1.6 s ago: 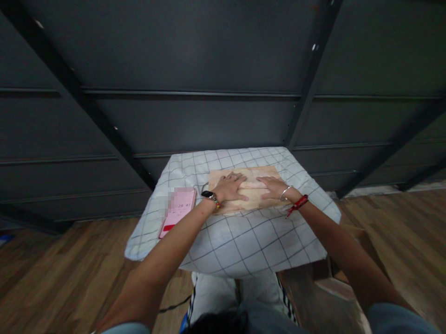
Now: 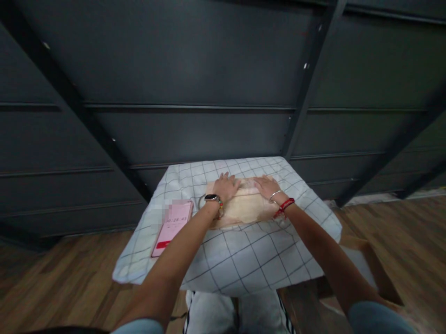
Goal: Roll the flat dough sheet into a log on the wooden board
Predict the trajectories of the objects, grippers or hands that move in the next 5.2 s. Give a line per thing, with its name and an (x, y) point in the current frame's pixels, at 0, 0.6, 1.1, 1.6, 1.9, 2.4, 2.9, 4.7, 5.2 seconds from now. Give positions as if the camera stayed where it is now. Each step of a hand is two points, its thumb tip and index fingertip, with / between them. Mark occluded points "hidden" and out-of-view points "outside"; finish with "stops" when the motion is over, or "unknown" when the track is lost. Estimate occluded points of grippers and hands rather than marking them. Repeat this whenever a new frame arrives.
wooden rolling pin: (247, 191) (242, 186) (240, 185) (237, 194) (239, 193) (229, 190) (225, 186) (230, 194) (228, 193)
left hand: (239, 182)/(234, 178) (231, 170)/(227, 171) (229, 170)/(226, 173) (227, 188)/(225, 182) (221, 193)/(218, 182) (215, 190)/(214, 183) (212, 182)/(209, 180) (214, 191)/(210, 178) (215, 189)/(212, 178)
right hand: (255, 184)/(253, 180) (251, 173)/(250, 172) (249, 175)/(248, 177) (239, 185)/(243, 185) (247, 183)/(252, 182) (231, 178)/(230, 176) (226, 173)/(223, 170) (230, 180)/(227, 176) (230, 178)/(225, 175)

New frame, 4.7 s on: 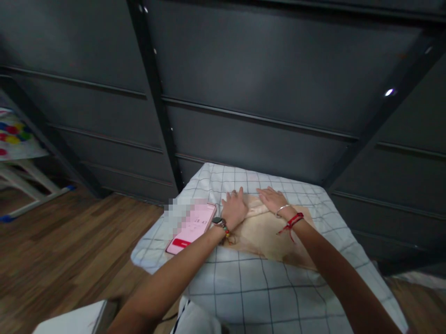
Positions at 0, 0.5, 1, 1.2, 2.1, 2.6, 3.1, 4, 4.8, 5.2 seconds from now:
left hand: (241, 202)/(240, 188) (242, 200)/(242, 187) (240, 195)/(238, 184) (240, 192)/(238, 180) (247, 207)/(244, 194) (245, 198)/(242, 183) (242, 191)/(237, 181) (246, 199)/(243, 194) (249, 192)/(249, 181) (249, 187)/(248, 180)

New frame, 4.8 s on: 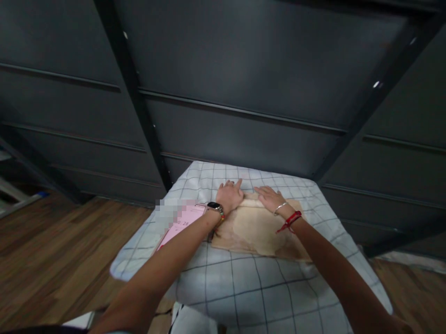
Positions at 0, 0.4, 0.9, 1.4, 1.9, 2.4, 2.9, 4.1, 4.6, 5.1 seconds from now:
wooden rolling pin: (251, 203) (249, 200) (249, 197) (253, 203) (256, 206) (254, 198) (253, 195) (254, 196) (257, 205) (259, 221)
left hand: (240, 191)/(240, 180) (240, 186)/(240, 178) (237, 179)/(235, 174) (242, 195)/(241, 187) (244, 198)/(243, 187) (244, 182)/(243, 178) (243, 177)/(241, 177) (243, 178)/(241, 175) (247, 196)/(243, 190) (246, 222)/(248, 208)
right hand: (260, 196)/(254, 189) (258, 191)/(252, 185) (257, 183)/(255, 181) (264, 196)/(261, 196) (265, 204)/(264, 195) (263, 190)/(262, 183) (261, 187)/(259, 182) (262, 187)/(260, 183) (266, 200)/(263, 194) (270, 233)/(269, 217)

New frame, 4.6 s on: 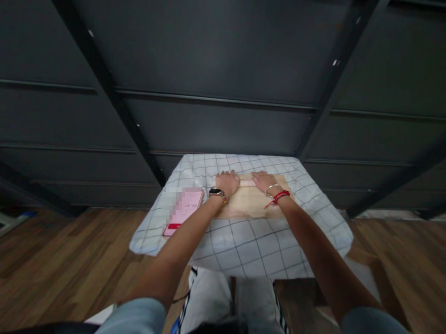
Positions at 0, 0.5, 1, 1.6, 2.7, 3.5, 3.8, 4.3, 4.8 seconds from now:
wooden rolling pin: (247, 184) (249, 194) (246, 187) (244, 185) (247, 191) (245, 187) (247, 191) (246, 194) (246, 184)
left hand: (236, 177)/(233, 173) (238, 196)/(238, 185) (236, 174)/(234, 165) (236, 167)/(234, 161) (238, 183)/(239, 170) (238, 169)/(237, 157) (238, 184)/(238, 168) (237, 187)/(236, 172) (238, 164)/(235, 156)
right hand: (253, 178)/(251, 174) (259, 202)/(257, 191) (253, 182)/(251, 176) (251, 173)/(250, 167) (256, 187)/(251, 178) (253, 175)/(252, 166) (256, 188)/(252, 179) (252, 191)/(254, 182) (251, 171)/(250, 168)

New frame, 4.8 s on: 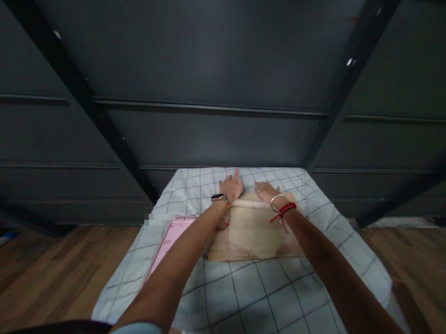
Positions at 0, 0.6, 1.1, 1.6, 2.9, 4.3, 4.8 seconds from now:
left hand: (240, 181)/(237, 170) (242, 191)/(243, 177) (240, 184)/(240, 173) (239, 184)/(238, 174) (245, 200)/(249, 199) unknown
right hand: (256, 189)/(255, 183) (265, 200)/(263, 193) unknown

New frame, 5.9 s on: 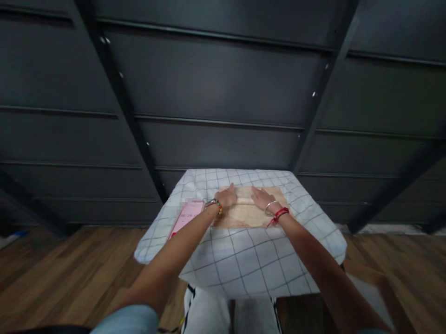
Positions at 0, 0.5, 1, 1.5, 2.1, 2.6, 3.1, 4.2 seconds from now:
wooden rolling pin: (244, 198) (244, 198) (244, 203) (244, 206) (245, 205) (245, 205) (245, 209) (245, 210)

